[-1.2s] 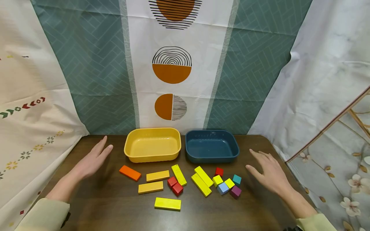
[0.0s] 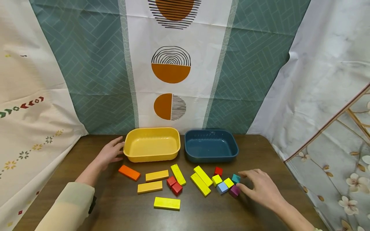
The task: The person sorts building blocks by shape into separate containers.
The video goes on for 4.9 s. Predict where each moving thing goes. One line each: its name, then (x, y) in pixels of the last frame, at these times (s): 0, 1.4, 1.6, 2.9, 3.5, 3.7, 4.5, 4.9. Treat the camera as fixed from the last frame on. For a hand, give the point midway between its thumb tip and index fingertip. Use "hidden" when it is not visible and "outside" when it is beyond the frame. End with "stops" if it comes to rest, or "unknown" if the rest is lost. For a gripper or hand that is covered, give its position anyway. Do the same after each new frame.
purple cube: (235, 191) (235, 191) (235, 191) (227, 166) (199, 150) (191, 146) (174, 139) (172, 149)
right hand: (236, 181) (236, 195) (236, 195) (226, 170) (198, 153) (190, 148) (174, 142) (171, 139)

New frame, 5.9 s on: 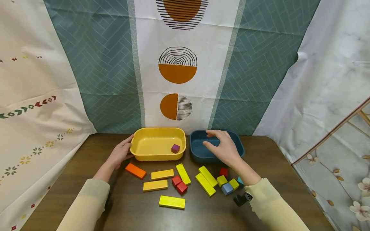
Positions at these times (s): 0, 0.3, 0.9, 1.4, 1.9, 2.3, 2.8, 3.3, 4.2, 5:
right hand: (203, 138) (215, 140) (235, 148) (243, 159) (244, 171) (243, 178) (240, 182) (239, 182) (241, 184) (243, 183)

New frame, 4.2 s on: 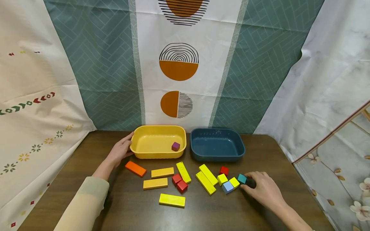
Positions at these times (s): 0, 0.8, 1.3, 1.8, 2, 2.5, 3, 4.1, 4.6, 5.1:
teal cube: (242, 179) (242, 178) (244, 174) (242, 160) (238, 156) (226, 148) (219, 142) (196, 133) (186, 133) (178, 136)
right hand: (241, 183) (243, 182) (245, 177) (243, 163) (240, 159) (228, 150) (221, 144) (197, 135) (187, 136) (178, 138)

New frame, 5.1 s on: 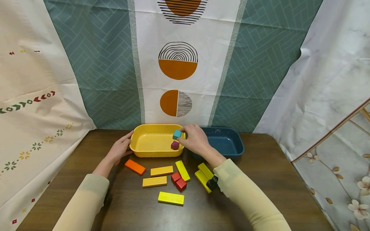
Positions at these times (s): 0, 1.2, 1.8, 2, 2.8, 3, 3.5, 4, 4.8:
teal cube: (177, 135) (170, 147) stops
right hand: (177, 136) (171, 135) (193, 135) (201, 136) (227, 147) (233, 151) (240, 157) (240, 162) (236, 172)

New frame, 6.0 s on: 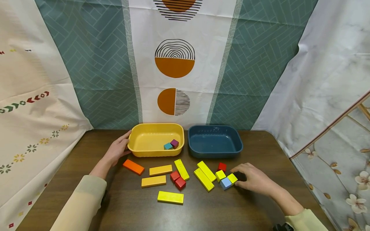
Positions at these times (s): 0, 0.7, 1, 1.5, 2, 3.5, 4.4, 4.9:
yellow cube: (232, 178) (232, 178) (232, 178) (232, 178) (233, 176) (220, 152) (204, 146) (196, 143)
right hand: (231, 179) (231, 179) (231, 179) (231, 179) (234, 176) (221, 155) (205, 148) (197, 144)

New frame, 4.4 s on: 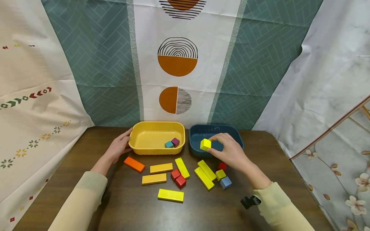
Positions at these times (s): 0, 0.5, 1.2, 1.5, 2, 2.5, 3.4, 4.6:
yellow cube: (206, 145) (198, 142) (189, 137) (184, 131) (179, 127) (176, 128) (173, 133) (173, 133)
right hand: (206, 147) (198, 143) (188, 138) (185, 132) (180, 128) (177, 128) (183, 124) (211, 140)

